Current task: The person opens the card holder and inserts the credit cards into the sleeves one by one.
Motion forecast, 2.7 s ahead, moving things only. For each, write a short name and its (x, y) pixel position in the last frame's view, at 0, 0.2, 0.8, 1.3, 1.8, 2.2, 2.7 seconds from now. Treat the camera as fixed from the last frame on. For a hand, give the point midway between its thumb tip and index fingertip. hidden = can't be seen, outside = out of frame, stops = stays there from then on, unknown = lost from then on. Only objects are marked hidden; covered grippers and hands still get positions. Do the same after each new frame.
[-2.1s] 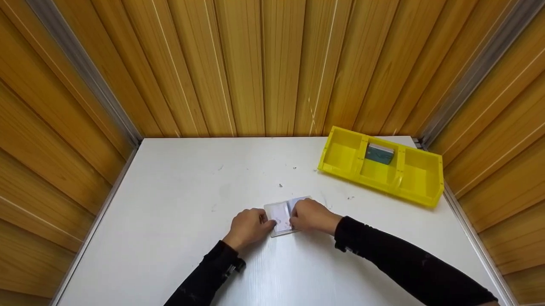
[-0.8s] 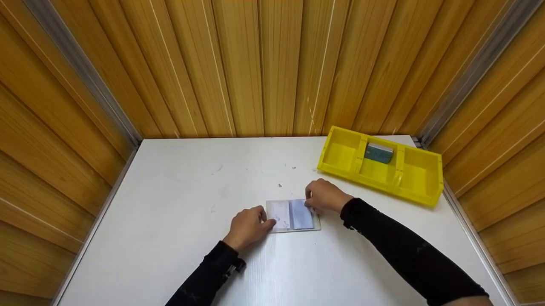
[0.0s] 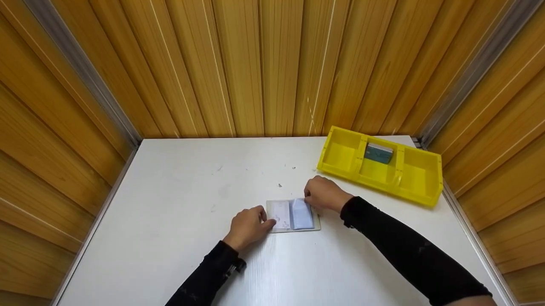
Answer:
right hand: (311, 204) (310, 202) (302, 201) (292, 199) (286, 201) (288, 203) (302, 196)

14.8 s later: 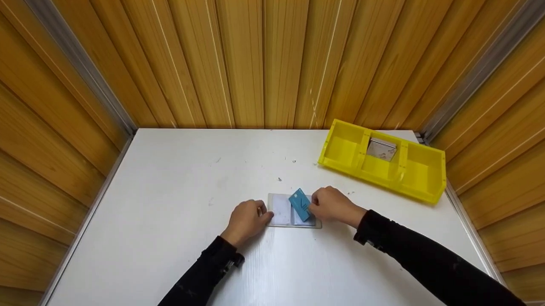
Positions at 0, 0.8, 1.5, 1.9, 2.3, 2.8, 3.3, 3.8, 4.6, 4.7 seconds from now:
teal credit card: (300, 205) (298, 206) (294, 208) (291, 207) (288, 207) (284, 207) stops
right hand: (318, 213) (315, 216) (313, 219) (310, 219) (305, 219) (301, 219) (299, 218) (296, 221) (306, 198) (308, 197)

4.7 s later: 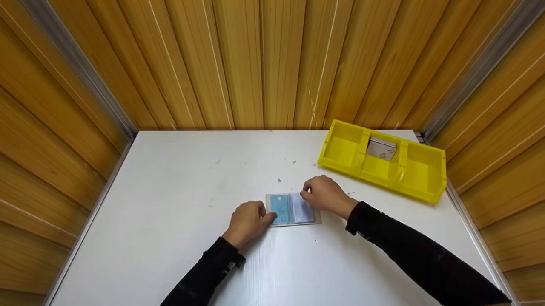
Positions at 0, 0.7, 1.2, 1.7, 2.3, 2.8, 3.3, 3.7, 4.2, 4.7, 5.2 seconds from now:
left hand: (273, 220) (280, 215) (289, 214) (288, 214) (274, 215) (272, 220) (272, 220) (272, 220) (273, 217) (271, 215) (273, 221)
right hand: (307, 198) (314, 197) (312, 198) (312, 198) (311, 198) (312, 199) (312, 198) (309, 196) (292, 193) (280, 199) (280, 202)

